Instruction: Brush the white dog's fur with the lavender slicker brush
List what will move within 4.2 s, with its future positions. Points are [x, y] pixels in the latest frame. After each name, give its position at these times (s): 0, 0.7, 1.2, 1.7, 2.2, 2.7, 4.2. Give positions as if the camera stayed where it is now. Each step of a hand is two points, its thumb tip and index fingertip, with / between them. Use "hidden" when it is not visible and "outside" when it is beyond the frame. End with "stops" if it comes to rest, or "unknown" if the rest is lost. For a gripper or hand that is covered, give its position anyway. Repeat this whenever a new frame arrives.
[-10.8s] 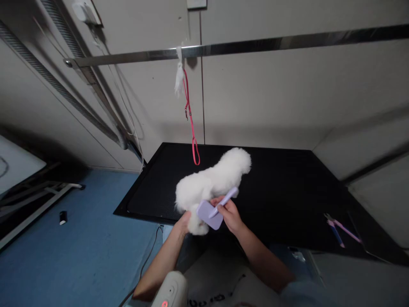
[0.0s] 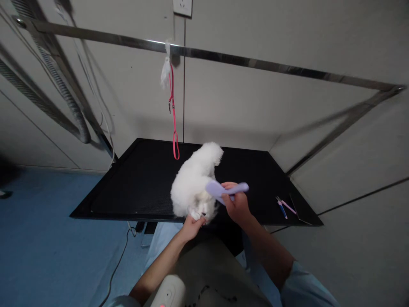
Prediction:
lavender slicker brush: [224, 191] [214, 198] [211, 199] [240, 203] [215, 215] [211, 241] [218, 229]
fluffy white dog: [194, 181] [193, 182] [192, 182] [198, 175] hidden hidden [208, 190]
left hand: [208, 216]/[205, 219] [204, 220]/[204, 223] [204, 219]/[204, 225] [178, 191]/[177, 190] unknown
right hand: [221, 197]/[221, 192] [217, 193]/[216, 187] [211, 198]/[209, 192] [240, 199]/[239, 200] [217, 225]/[215, 226] [207, 240]/[215, 243] [214, 223]/[214, 227]

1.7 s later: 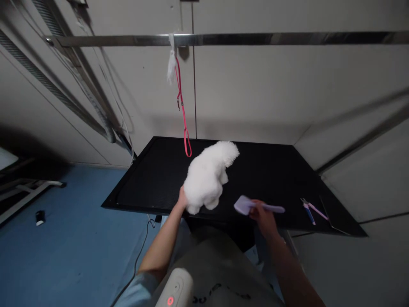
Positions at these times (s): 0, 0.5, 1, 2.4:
lavender slicker brush: [254, 206] [225, 219] [222, 244] [230, 232]
fluffy white dog: [208, 175] hidden hidden [216, 192]
right hand: [255, 203]/[254, 203] [227, 231]/[226, 230] [217, 244]/[226, 247] [225, 225]/[226, 229]

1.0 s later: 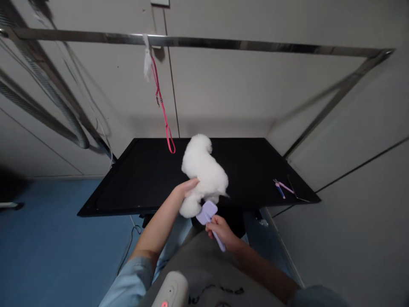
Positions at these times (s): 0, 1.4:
lavender slicker brush: [211, 222] [217, 212]
right hand: [206, 222]/[214, 223] [213, 207]/[214, 211]

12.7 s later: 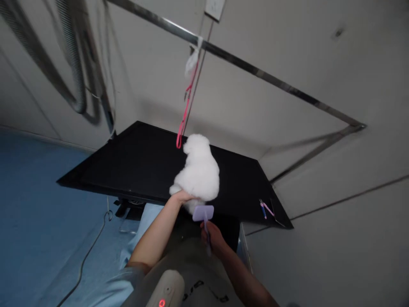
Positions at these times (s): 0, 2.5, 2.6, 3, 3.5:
lavender slicker brush: [205, 221] [215, 196] stops
right hand: [209, 215]/[205, 221] [207, 196]/[207, 194] [196, 200]/[195, 199] [186, 199]/[187, 199] [188, 204]/[188, 206]

